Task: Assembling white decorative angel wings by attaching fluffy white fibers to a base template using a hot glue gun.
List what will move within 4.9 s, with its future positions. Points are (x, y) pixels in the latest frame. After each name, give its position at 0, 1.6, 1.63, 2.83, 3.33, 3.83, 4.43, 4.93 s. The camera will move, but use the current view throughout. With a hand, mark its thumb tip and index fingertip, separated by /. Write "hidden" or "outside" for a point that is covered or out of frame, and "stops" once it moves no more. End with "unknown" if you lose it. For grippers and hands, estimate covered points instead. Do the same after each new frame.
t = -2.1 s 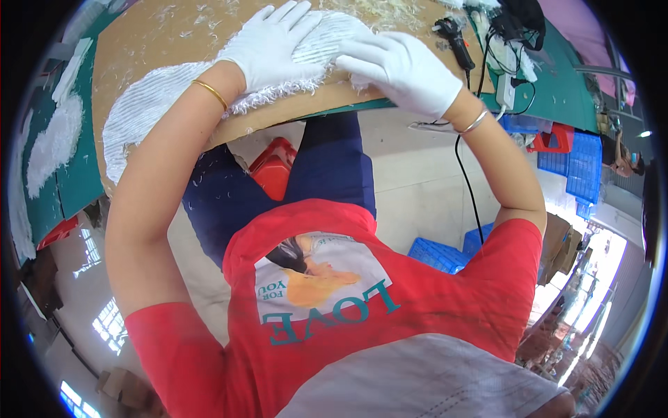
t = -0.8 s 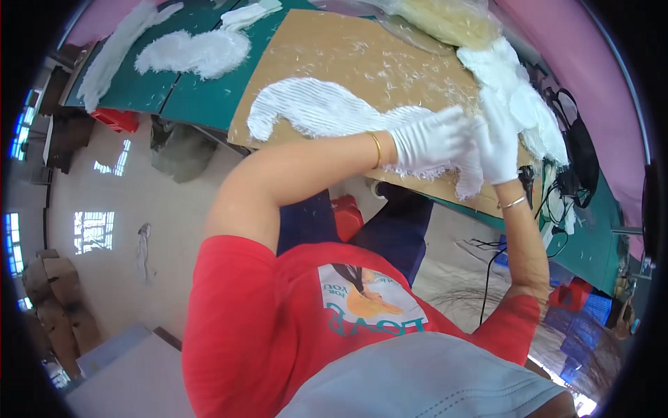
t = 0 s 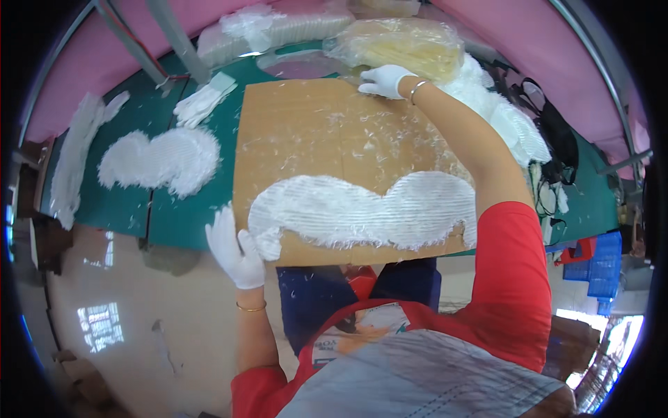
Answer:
clear plastic wing template: (350, 71) (361, 68) (360, 69) (350, 38) (433, 70) (311, 141) (403, 65) (492, 112)
left hand: (245, 230)/(231, 208) (256, 249)/(239, 216) (256, 249)/(240, 216) (255, 187)/(245, 154) (385, 144)/(425, 144) (397, 250)/(286, 35) (491, 165)/outside (525, 231)/(465, 31)
right hand: (361, 89)/(366, 75) (374, 81)/(376, 77) (375, 81)/(377, 77) (404, 39)/(402, 31) (487, 111)/(500, 74) (435, 204)/(424, 171) (357, 209)/outside (485, 255)/outside

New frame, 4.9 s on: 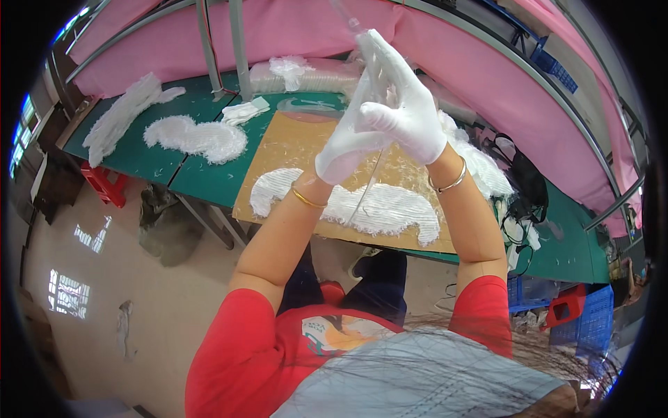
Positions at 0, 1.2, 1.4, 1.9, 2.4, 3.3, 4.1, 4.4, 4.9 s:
clear plastic wing template: (374, 89) (334, 69) (348, 75) (360, 89) (396, 80) (420, 104) (502, 132) (431, 89) (399, 98)
clear plastic wing template: hidden hidden hidden (359, 66) (364, 72) (319, 91) (361, 141) (327, 115) (327, 115)
left hand: (395, 131)/(374, 66) (343, 75)/(327, 50) (355, 77)/(344, 48) (376, 77)/(352, 40) (362, 68)/(380, 57) (279, 66)/(293, 62) (337, 107)/(348, 114) (442, 99)/(406, 52) (403, 81)/(397, 57)
right hand: (352, 113)/(371, 38) (349, 69)/(340, 72) (361, 58)/(350, 63) (365, 78)/(359, 64) (412, 98)/(404, 71) (461, 60)/(455, 55) (520, 120)/(521, 116) (446, 94)/(451, 82) (394, 109)/(399, 88)

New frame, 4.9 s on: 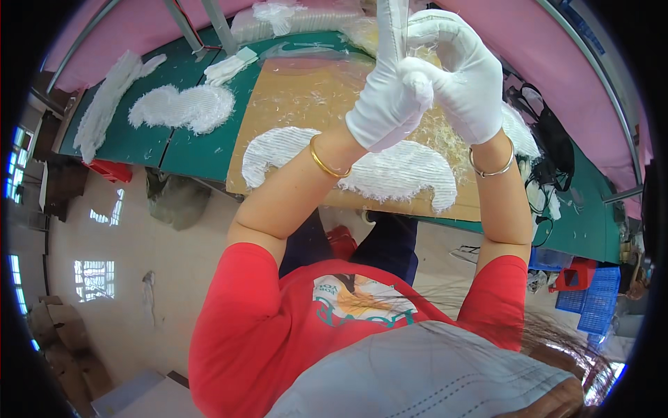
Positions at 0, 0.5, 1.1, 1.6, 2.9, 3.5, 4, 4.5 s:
clear plastic wing template: (409, 52) (408, 56) (407, 49) (357, 119) (345, 164) (356, 170) (355, 172) (350, 170)
left hand: (415, 33)/outside (410, 37)/(403, 2) (411, 41)/(404, 5) (266, 24)/outside (253, 152)/(268, 142) (250, 154)/(272, 143) (250, 154)/(271, 144) (262, 137)/(266, 118)
right hand: (403, 66)/(409, 36) (410, 65)/(412, 41) (410, 74)/(408, 54) (401, 90)/(414, 42) (426, 175)/(421, 170) (421, 191)/(416, 181) (420, 194)/(413, 185) (415, 191)/(408, 180)

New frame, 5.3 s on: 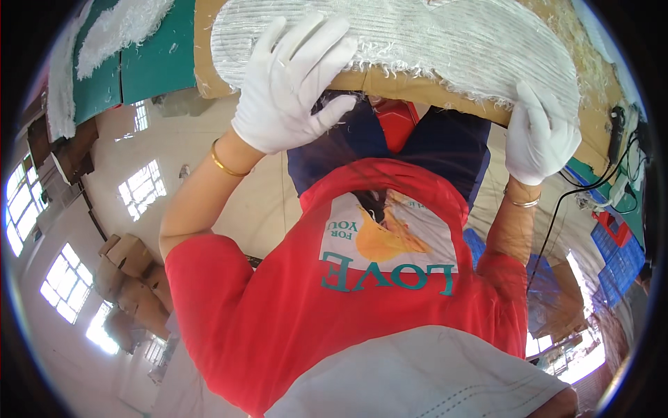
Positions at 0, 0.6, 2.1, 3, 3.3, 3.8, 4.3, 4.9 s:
large white fluffy wing-shaped fabric piece: (417, 37) (417, 37) (417, 37) (417, 37) (417, 37) (385, 37) (417, 36) outside
clear plastic wing template: (417, 37) (423, 28) (411, 45) (421, 44) (419, 44) (363, 39) (392, 36) (403, 0)
left hand: (338, 95)/(352, 43) (408, 110)/(423, 64) (328, 57)/(308, 4) (330, 43)/outside (321, 40)/outside (236, 32)/outside (243, 24)/(233, 18) outside
right hand: (523, 95)/(518, 83) (518, 82)/(515, 71) (507, 103)/(495, 80) (521, 103)/(507, 82) (511, 102)/(499, 82) (578, 67)/(581, 66) (534, 68)/(549, 67) (544, 22)/(552, 23)

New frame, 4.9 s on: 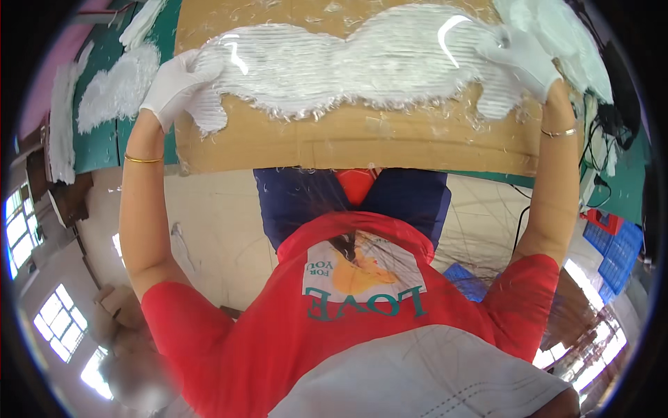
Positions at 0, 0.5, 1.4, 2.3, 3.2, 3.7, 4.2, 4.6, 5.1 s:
large white fluffy wing-shaped fabric piece: (344, 68) (328, 29) (345, 12) (364, 64) stops
clear plastic wing template: (344, 68) (328, 29) (347, 13) (373, 66) (364, 60) (364, 60) (360, 69) (361, 66) (357, 64)
left hand: (218, 65)/(216, 60) (172, 40)/(178, 34) (148, 34)/(152, 18) (350, 139)/(341, 83) (246, 89)/(221, 41) (349, 129)/(349, 68) (403, 144)/(414, 103) (404, 144)/(416, 109) (411, 149)/(421, 111)
right hand: (478, 49)/(489, 46) (486, 25)/(492, 17) (529, 44)/(529, 31) (498, 56)/(502, 22) (341, 104)/(311, 69) (571, 79)/(562, 66) (506, 95)/(508, 93) (507, 89)/(512, 97) (516, 87)/(520, 97)

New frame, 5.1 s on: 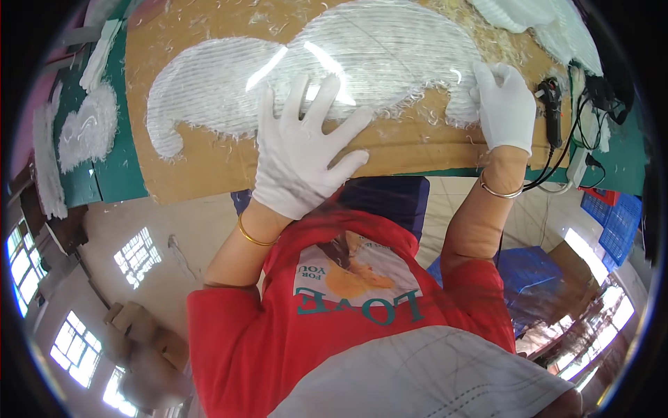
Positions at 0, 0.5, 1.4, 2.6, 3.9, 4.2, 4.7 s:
left hand: (356, 152)/(362, 110) (348, 151)/(358, 111) (372, 119)/(393, 64) (376, 110)/(401, 74) (418, 92)/(441, 68) (412, 92)/(436, 74) (190, 156)/(178, 132)
right hand: (476, 63)/(484, 72) (466, 79)/(497, 62) (486, 73)/(498, 51) (436, 26)/(444, 25) (476, 130)/(456, 110) (481, 119)/(460, 95) (459, 135)/(418, 105)

